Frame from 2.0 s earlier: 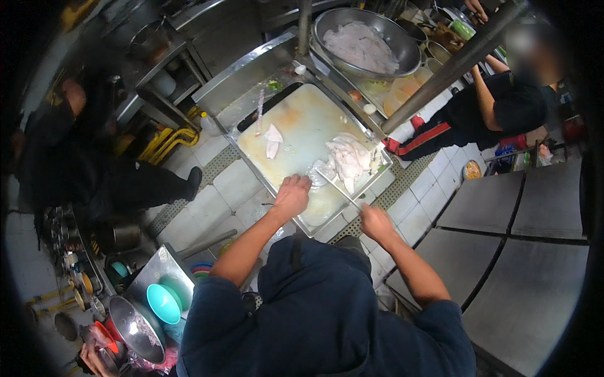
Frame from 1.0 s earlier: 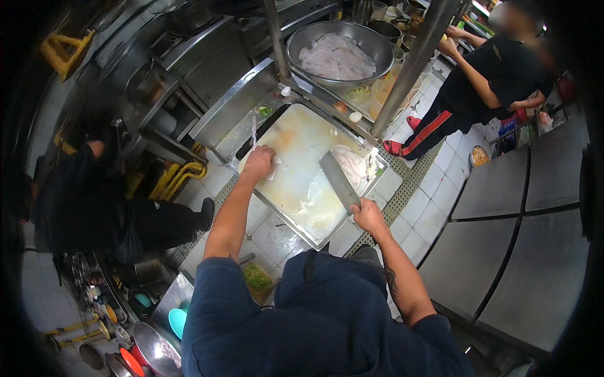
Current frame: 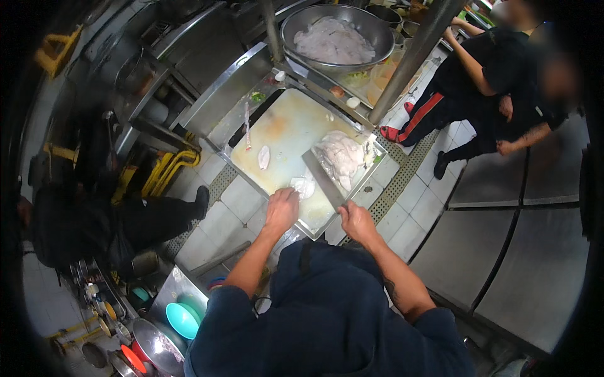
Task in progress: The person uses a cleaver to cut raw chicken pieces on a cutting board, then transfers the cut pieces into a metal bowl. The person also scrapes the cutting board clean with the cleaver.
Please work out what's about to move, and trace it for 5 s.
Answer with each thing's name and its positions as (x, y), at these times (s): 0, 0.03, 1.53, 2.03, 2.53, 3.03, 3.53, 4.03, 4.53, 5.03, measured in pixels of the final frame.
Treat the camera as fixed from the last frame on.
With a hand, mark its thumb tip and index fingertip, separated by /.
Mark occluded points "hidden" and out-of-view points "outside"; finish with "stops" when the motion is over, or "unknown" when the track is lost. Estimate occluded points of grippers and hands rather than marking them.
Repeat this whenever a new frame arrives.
steel cleaver: (327, 184) (322, 186) (321, 206) (336, 175) (339, 176) (317, 185) (325, 184) (320, 177) (351, 220) (377, 174)
small oval raw chicken piece: (264, 157) (264, 157) (264, 157) (267, 154) (309, 182) (306, 187) (306, 184) (310, 184) (312, 183) hidden
left hand: (298, 201)/(298, 195) (297, 203)/(298, 196) (269, 175)/(265, 169) (269, 157)/(262, 153) (291, 182)/(297, 178) (299, 206)/(305, 193) (300, 203)/(302, 200) (299, 192)/(304, 187) (293, 189)/(297, 183) (341, 200)/(335, 176)
right hand: (342, 209)/(348, 211) (339, 213)/(345, 215) (344, 223)/(350, 222) (347, 196)/(353, 196) (351, 199)/(355, 200) (339, 211)/(342, 208) (357, 201)/(358, 197) (337, 204)/(343, 205) (367, 246)/(371, 244) (386, 201)/(390, 204)

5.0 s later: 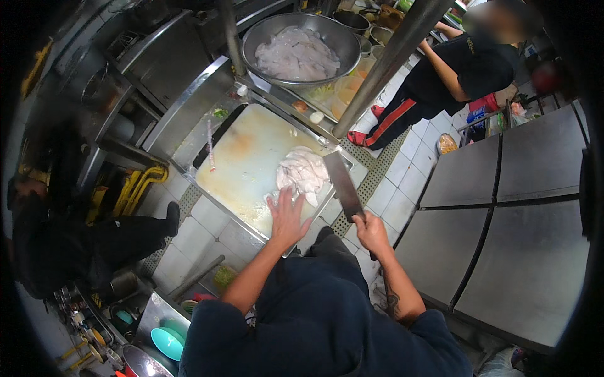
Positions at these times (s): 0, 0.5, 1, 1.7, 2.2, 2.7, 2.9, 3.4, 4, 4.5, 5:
steel cleaver: (344, 190) (352, 198) (323, 197) (325, 189) (300, 199) (295, 172) (303, 109) (322, 26) (328, 190) (291, 205) (309, 214)
pile of sliced raw chicken: (303, 172) (300, 175) (288, 181) (283, 188) (284, 184) (277, 154) (286, 86) (300, 55) stops
left hand: (309, 218)/(302, 195) (315, 178)/(312, 164) (292, 196)/(283, 181) (295, 201)/(263, 181) (297, 192)/(282, 178) (285, 164)/(268, 150) (290, 86)/(269, 73) (257, 39)/(255, 34) (269, 175)/(265, 158) (268, 208)/(262, 195) (287, 203)/(271, 185)
right hand: (354, 217)/(359, 219) (362, 219)/(365, 223) (338, 210)/(340, 214) (347, 201)/(353, 204) (305, 213)/(307, 220) (297, 188)/(297, 199) (300, 121)/(299, 132) (331, 65)/(335, 60) (341, 211)/(345, 220) (324, 224)/(326, 225) (315, 234)/(315, 240)

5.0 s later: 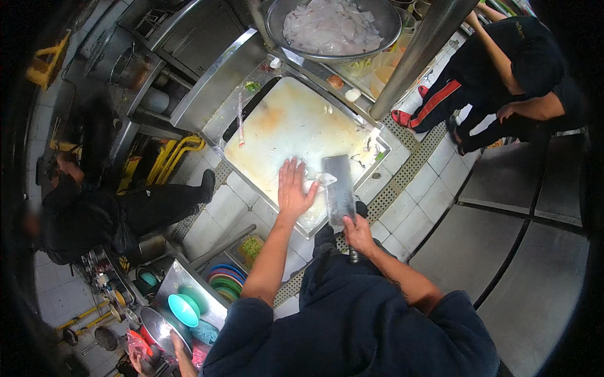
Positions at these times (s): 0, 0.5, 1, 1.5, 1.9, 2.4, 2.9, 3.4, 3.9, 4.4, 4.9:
steel cleaver: (340, 195) (303, 151) outside (362, 158) (328, 158) stops
large steel mixing bowl: (332, 23) (332, 23) (332, 23) (332, 23) (329, 20) (288, 90) (310, 276) (340, 368) outside outside outside
pile of sliced raw chicken: (330, 26) (330, 26) (330, 26) (330, 26) (328, 26) (287, 101) (310, 278) (339, 367) outside outside outside
left hand: (316, 183)/(301, 163) (295, 136)/(276, 119) outside (297, 42)/(298, 53) (310, 52)/(317, 50) (288, 146)/(288, 138) (338, 291)/(320, 284) (375, 352)/(361, 351) outside/(352, 376) outside/(323, 376) outside/(304, 374)
right hand: (343, 218)/(343, 224) (312, 178)/(314, 191) (382, 16)/(389, 31) (377, 194)/(381, 199) (351, 190)/(352, 188) (341, 178)/(339, 162) (331, 204)/(324, 209) (345, 312)/(341, 312) (331, 347)/(326, 344) (294, 348)/(286, 344) (259, 350)/(267, 348)

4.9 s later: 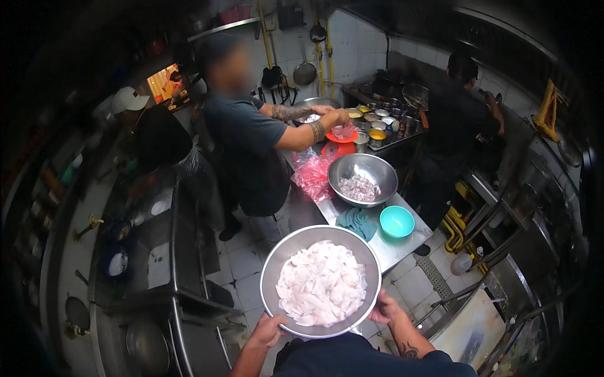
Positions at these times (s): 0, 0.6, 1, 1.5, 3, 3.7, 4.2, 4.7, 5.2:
large steel mixing bowl: (320, 281) (329, 251) (324, 232) (329, 200) (335, 93) (324, 93) (339, 76) (334, 115) (186, 258)
pile of sliced raw chicken: (321, 283) (346, 258) (350, 238) (349, 206) (330, 96) (315, 111) (309, 119) hidden hidden
left hand: (285, 319)/(288, 305) (240, 272)/(235, 248) (143, 266)/(132, 236) (102, 252)/(69, 195) (329, 109)/(334, 109) (339, 116)/(343, 114) (346, 102)/(350, 102) (342, 169)/(347, 168) (194, 298)/(200, 293)
right hand: (380, 290)/(356, 289) (382, 298)/(377, 280) (393, 279)/(395, 254) (398, 240)/(400, 224) (351, 92)/(351, 95) (330, 87)/(338, 73) (359, 74)/(361, 70) (402, 168)/(404, 163) (241, 252)/(242, 253)

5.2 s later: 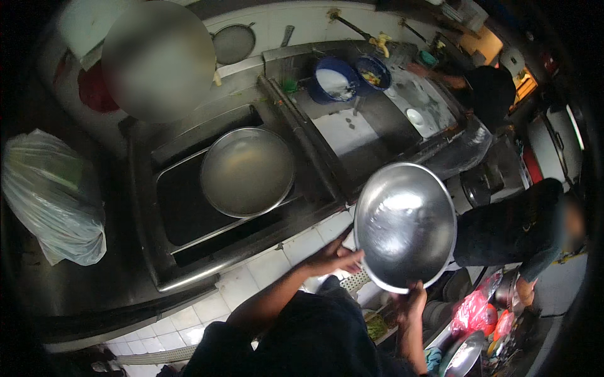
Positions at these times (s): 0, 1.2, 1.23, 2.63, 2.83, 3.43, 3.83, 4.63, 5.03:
large steel mixing bowl: (405, 227) (364, 102) (364, 102) (364, 102) (364, 102) hidden hidden hidden hidden
dull metal bowl: (247, 172) (253, 182) (255, 179) (356, 139) (352, 131) (343, 123) stops
red plastic bowl: hidden hidden hidden (254, 143) (254, 143) (230, 154) (215, 116) (349, 111) hidden
left hand: (358, 252)/(361, 249) (252, 238)/(244, 232) (254, 235)/(245, 230) (335, 130)/(326, 139) (284, 143)/(275, 149) (227, 178)/(222, 185) (228, 138)/(216, 139) (327, 151)/(321, 153) (268, 148)/(268, 147)
right hand: (413, 282)/(409, 277) (334, 160)/(334, 150) (331, 164)/(329, 150) (385, 151)/(379, 145) (370, 149)/(368, 143) (331, 138)/(328, 141) (331, 143)/(325, 138) (357, 114)/(350, 117) (230, 88)/(227, 83)

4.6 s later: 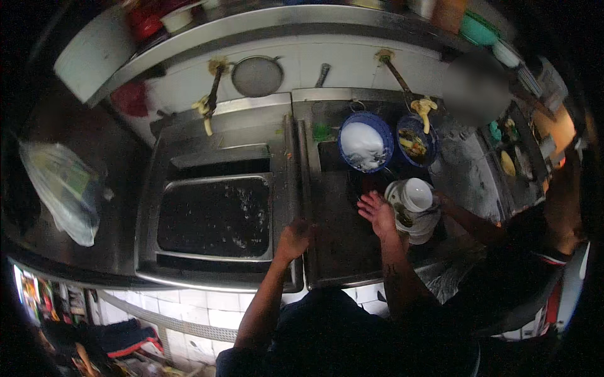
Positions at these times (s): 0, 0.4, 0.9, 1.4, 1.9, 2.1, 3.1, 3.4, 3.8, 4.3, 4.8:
tap handle wrapped in yellow: (203, 105) (203, 105) (217, 102) (211, 97) (212, 97) (212, 97) (212, 97) (212, 97) (212, 97) (212, 97) hidden
left hand: (314, 227)/(312, 224) (255, 203)/(258, 201) (222, 194)/(225, 195) (246, 141)/(249, 142) (243, 139)/(248, 139) (250, 134)/(256, 133) (243, 134)/(259, 135) (256, 139)/(267, 140) (256, 135)/(260, 135) (230, 164)/(230, 165) (154, 306)/(155, 308)
right hand: (375, 191)/(370, 190) (215, 142)/(218, 133) (216, 111)/(219, 112) (220, 104)/(217, 100) (258, 139)/(251, 136) (254, 142)/(244, 139) (259, 119)/(252, 125) (263, 135)/(259, 142) (257, 149)/(263, 151) (256, 152)/(263, 148) (189, 216)/(193, 210)

